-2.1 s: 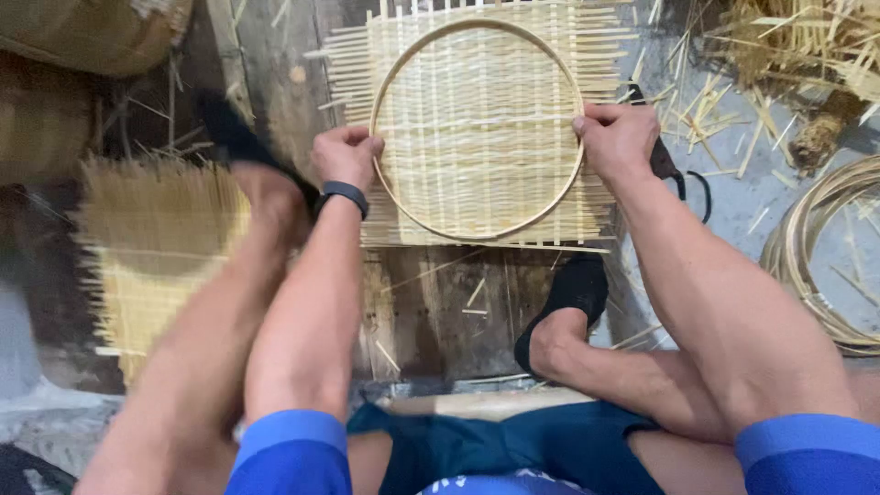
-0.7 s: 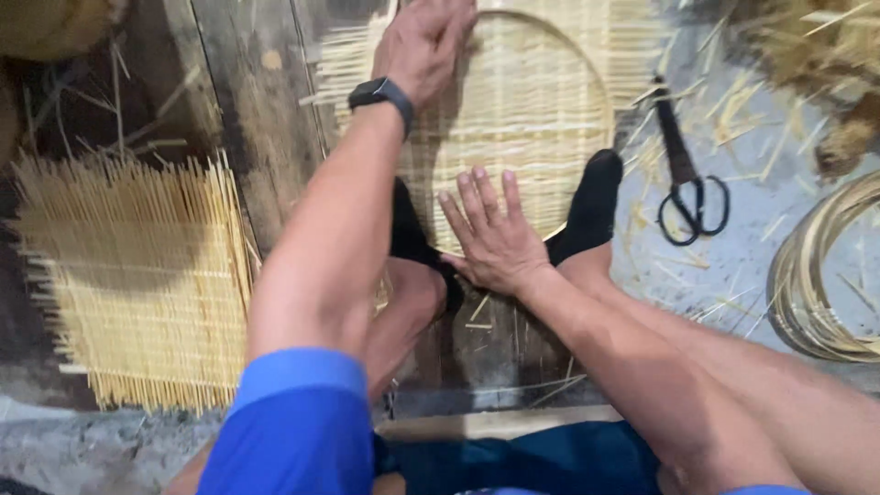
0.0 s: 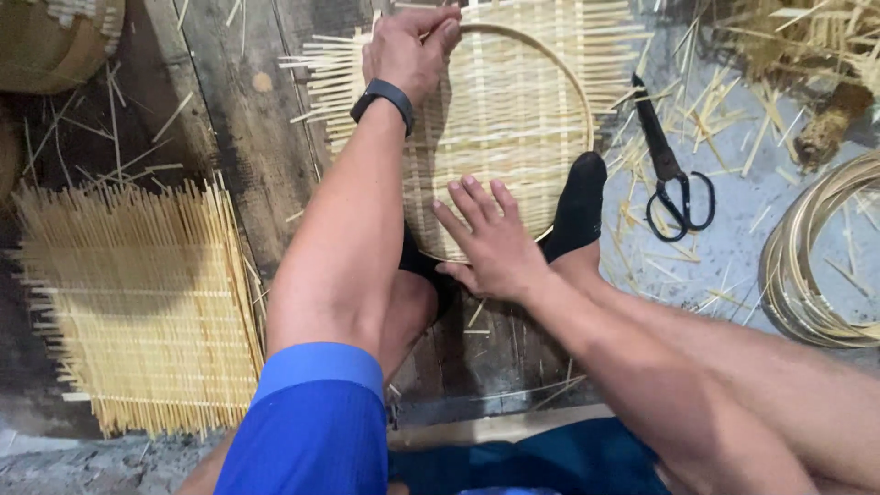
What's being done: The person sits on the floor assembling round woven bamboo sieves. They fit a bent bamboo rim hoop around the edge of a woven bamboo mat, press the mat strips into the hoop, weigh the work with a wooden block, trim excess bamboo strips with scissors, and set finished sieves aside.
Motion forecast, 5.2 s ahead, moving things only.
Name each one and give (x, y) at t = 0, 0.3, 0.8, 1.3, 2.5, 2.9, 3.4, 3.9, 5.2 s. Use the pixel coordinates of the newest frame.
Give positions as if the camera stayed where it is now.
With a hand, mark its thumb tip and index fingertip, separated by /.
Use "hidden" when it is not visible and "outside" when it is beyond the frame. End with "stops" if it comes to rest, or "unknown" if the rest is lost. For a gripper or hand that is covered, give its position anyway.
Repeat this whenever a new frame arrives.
woven bamboo mat: (474, 138) (492, 143) (497, 146) (491, 146) (486, 111) (507, 152) (504, 161) (503, 166) (506, 190)
bamboo rim hoop: (478, 144) (491, 143) (495, 151) (488, 152) (481, 110) (503, 165) (498, 167) (491, 166) (499, 186)
round dark wooden block: hidden hidden hidden hidden hidden (503, 161) (496, 164) (488, 163) (496, 182)
black scissors: (667, 168) (667, 168) (667, 168) (667, 168) (667, 168) (667, 168) (655, 166) (673, 201) (600, 124)
left hand: (454, 22)/(452, 7) (467, 22)/(469, 15) (470, 16)/(450, 54) (395, 43)/(375, 73) (321, 126)/(350, 138) (347, 122)/(385, 112) (544, 146)/(448, 125) (524, 191)/(433, 115) (539, 208)/(455, 129)
right hand: (443, 270)/(438, 201) (512, 40)/outside (541, 27)/(534, 31) (553, 39)/(539, 75) (648, 116)/(625, 127) (658, 136)/(613, 129) (646, 213)/(681, 190) (656, 225)/(678, 228) (615, 147)/(644, 122)

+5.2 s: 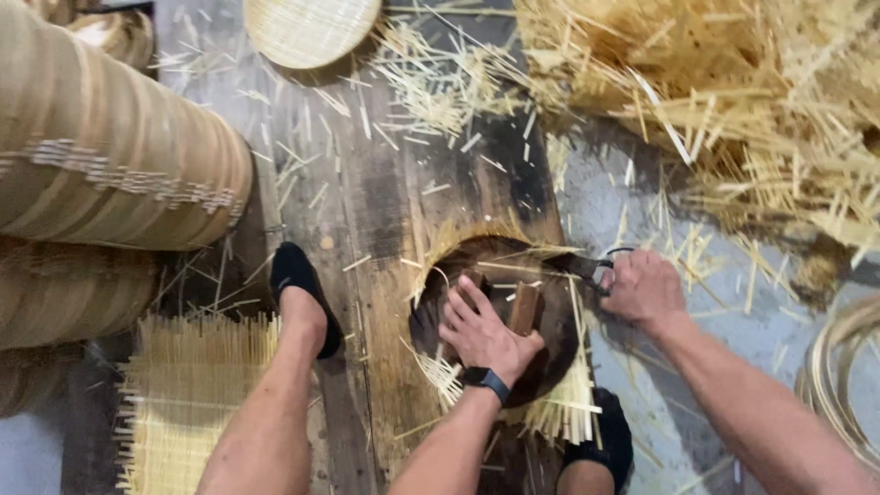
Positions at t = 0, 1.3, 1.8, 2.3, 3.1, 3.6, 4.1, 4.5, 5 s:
black scissors: (588, 269) (572, 261) (571, 268) (576, 267) (595, 270) (590, 263) (558, 259) (566, 268) (552, 264)
left hand: (536, 340)/(459, 280) (548, 348)/(483, 284) (530, 382)/(508, 297) (536, 335)/(465, 293) (531, 357)/(476, 290) (524, 378)/(506, 294) (501, 395)/(519, 316) (546, 338)/(456, 299) (542, 366)/(488, 290)
right hand: (605, 287)/(626, 266) (593, 282)/(620, 270) (598, 292)/(624, 272) (611, 278)/(625, 262) (631, 283)/(652, 283) (608, 272)/(624, 268) (587, 259)/(605, 252) (600, 273)/(629, 270) (600, 290)/(622, 271)

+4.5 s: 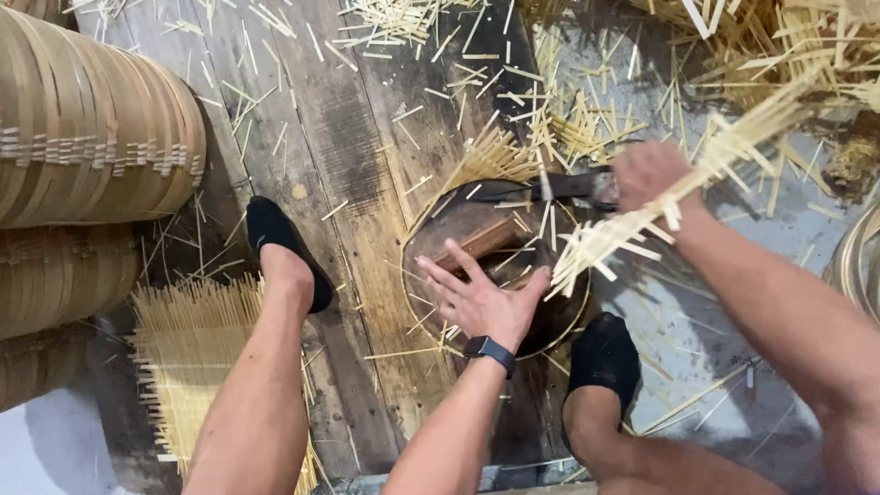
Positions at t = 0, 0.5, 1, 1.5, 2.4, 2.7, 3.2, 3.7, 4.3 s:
woven bamboo mat: (495, 268) (496, 273) (496, 283) (495, 291) (497, 292) (493, 289) (495, 287) (492, 287) (485, 260)
bamboo rim hoop: (496, 268) (496, 273) (496, 283) (495, 291) (497, 292) (493, 289) (495, 287) (492, 287) (485, 260)
round dark wooden block: (496, 268) (496, 274) (495, 284) stops
black scissors: (567, 187) (550, 184) (549, 192) (679, 142) (700, 144) stops
left hand: (544, 269)/(443, 237) (541, 299)/(477, 224) (522, 338)/(515, 244) (510, 313)/(516, 238) (506, 201)/(488, 201) (507, 197)/(486, 197) (414, 245)/(409, 246) (422, 305)/(412, 310) (474, 330)/(466, 336)
right hand: (605, 188)/(638, 182) (605, 208)/(630, 184) (592, 206)/(620, 183) (687, 199)/(715, 184) (576, 257)/(582, 244) (570, 251)/(574, 250) (584, 281)/(591, 285) (587, 285)/(596, 286) (587, 264)/(594, 263)

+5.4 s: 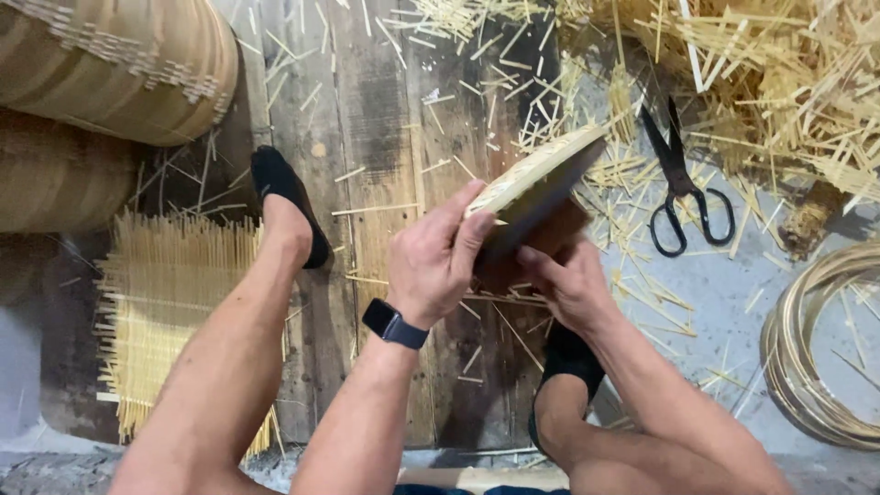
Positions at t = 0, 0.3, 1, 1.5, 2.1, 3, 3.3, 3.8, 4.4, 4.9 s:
woven bamboo mat: (533, 176) (417, 222) outside stops
bamboo rim hoop: (536, 176) (417, 222) outside stops
round dark wooden block: (540, 217) (584, 312) (603, 295) (491, 208) (477, 213) (477, 213) (477, 213) hidden hidden hidden
woven bamboo mat: (186, 330) (186, 330) (186, 330) (186, 330) (204, 317) (144, 340) (83, 206) (476, 243) (479, 234) (459, 225)
left hand: (484, 217)/(474, 180) (323, 239)/(341, 235) (338, 86)/(326, 90) (258, 238)/(252, 199) (258, 329)/(247, 338) (99, 347)/(98, 352) (103, 343)/(88, 354) (461, 318)/(457, 302) (390, 253)/(380, 243) (387, 251)/(321, 229)
right hand: (533, 257)/(532, 225) (625, 322)/(604, 304) (655, 308)/(635, 288) (571, 221)/(538, 216) (534, 299)/(521, 304) (544, 300)/(528, 304) (583, 276)/(564, 280) (580, 250)/(580, 238) (606, 244)/(613, 231) (846, 390)/(857, 380)

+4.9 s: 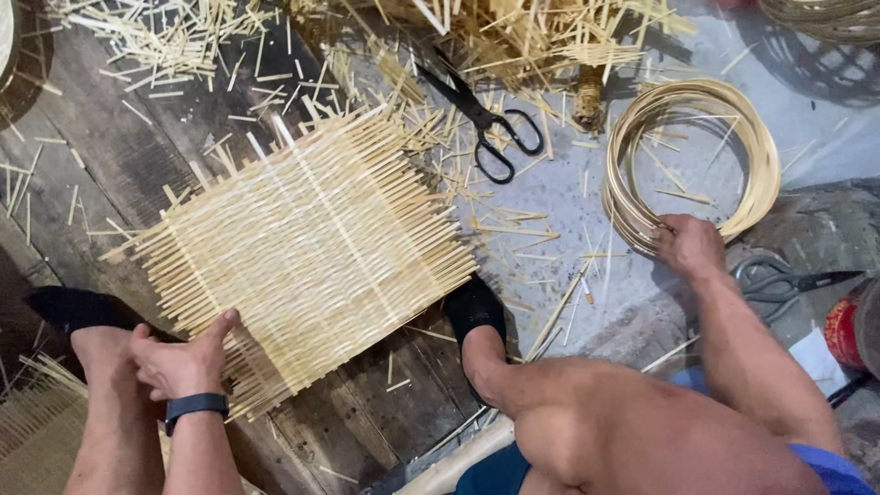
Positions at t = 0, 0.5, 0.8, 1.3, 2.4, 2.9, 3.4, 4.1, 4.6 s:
bamboo rim hoop: (692, 165) (708, 53) (359, 156) (320, 245) (304, 241) (324, 244) stops
left hand: (233, 317)/(143, 332) (280, 223)/(303, 219) (187, 236)/(229, 234) (152, 271)/(177, 291) (208, 291)/(203, 288) (239, 292)/(225, 294) (243, 293)/(232, 296) (233, 299)/(227, 300) (255, 187)/(257, 181)
right hand: (657, 233)/(661, 222) (620, 176)/(611, 168) (469, 172)/(437, 177) (404, 165)/(379, 144) (388, 191)/(384, 179) (398, 195)/(399, 183) (400, 195)/(404, 185) (405, 200)/(403, 189) (335, 354)/(305, 312)

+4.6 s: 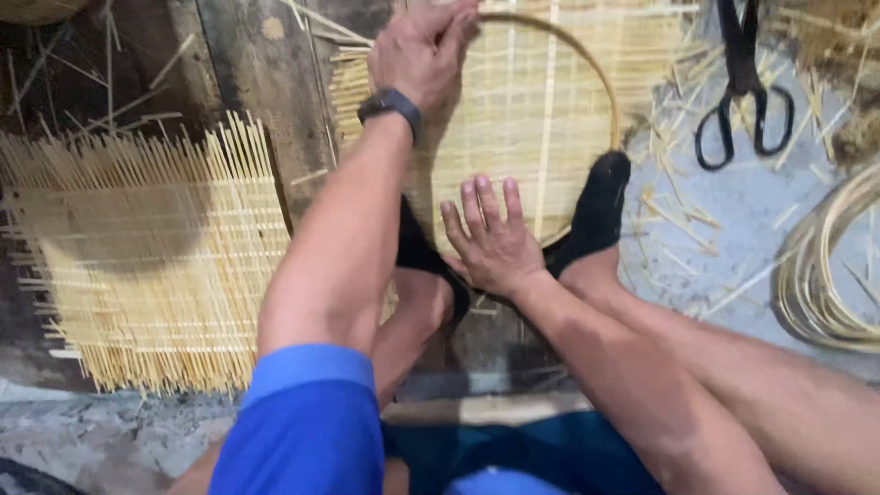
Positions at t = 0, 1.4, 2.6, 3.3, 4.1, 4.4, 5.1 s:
round dark wooden block: hidden hidden hidden (527, 185) (507, 178) (504, 135) (505, 147)
black scissors: (743, 80) (743, 80) (743, 80) (743, 80) (722, 98) (702, 146) (634, 153)
woven bamboo mat: (502, 131) (505, 134) (537, 81) (550, 175) (523, 170) (534, 130) (530, 140)
bamboo rim hoop: (502, 138) (499, 142) (517, 76) (527, 187) (507, 180) (503, 139) (504, 149)
left hand: (468, 17)/(466, 8) (413, 16)/(401, 70) (328, 108)/(361, 92) (537, 89)/(531, 23) (544, 102)/(441, 100) (555, 137)/(460, 60) (549, 151)/(446, 75)
right hand: (445, 260)/(444, 204) (583, 6)/(578, 72) (697, 107)/(660, 117) (654, 118)/(624, 120) (678, 159)/(720, 139) (671, 194)/(684, 188) (608, 190)/(640, 190)

